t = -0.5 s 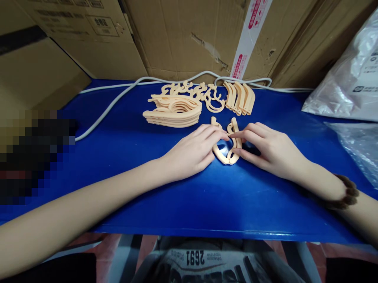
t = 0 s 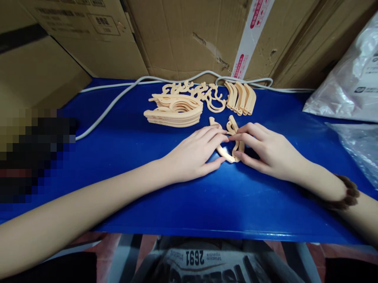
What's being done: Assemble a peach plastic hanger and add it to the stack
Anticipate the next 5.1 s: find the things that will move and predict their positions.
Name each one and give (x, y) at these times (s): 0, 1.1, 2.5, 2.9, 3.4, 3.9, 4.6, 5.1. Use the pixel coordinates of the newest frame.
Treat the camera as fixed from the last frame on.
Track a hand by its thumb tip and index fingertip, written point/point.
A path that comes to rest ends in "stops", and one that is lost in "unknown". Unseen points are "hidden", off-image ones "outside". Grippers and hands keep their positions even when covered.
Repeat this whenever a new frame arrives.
peach plastic folding hanger: (228, 146) (225, 154) (232, 156) (174, 80) (176, 98) (177, 100) stops
left hand: (224, 159)/(229, 142) (210, 140)/(218, 133) (222, 168)/(239, 134) (182, 98)/(170, 52) (174, 111)/(178, 80) (177, 115)/(179, 84) (182, 123)/(183, 88) (185, 121)/(184, 90)
right hand: (237, 154)/(229, 142) (238, 172)/(235, 167) (252, 136)/(254, 144) (234, 159)/(227, 141) stops

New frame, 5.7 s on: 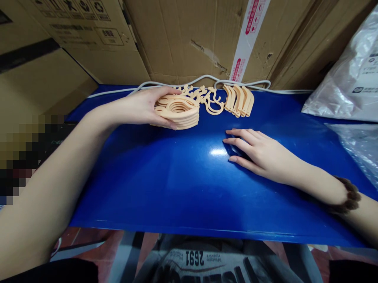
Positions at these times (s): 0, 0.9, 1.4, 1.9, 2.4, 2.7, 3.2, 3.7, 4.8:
left hand: (178, 128)/(181, 93) (177, 126)/(180, 94) (184, 127)/(187, 92) (189, 129)/(193, 91) (162, 129)/(172, 78) (158, 128)/(163, 84) (159, 126)/(162, 86) (159, 128)/(162, 78) (201, 132)/(205, 130)

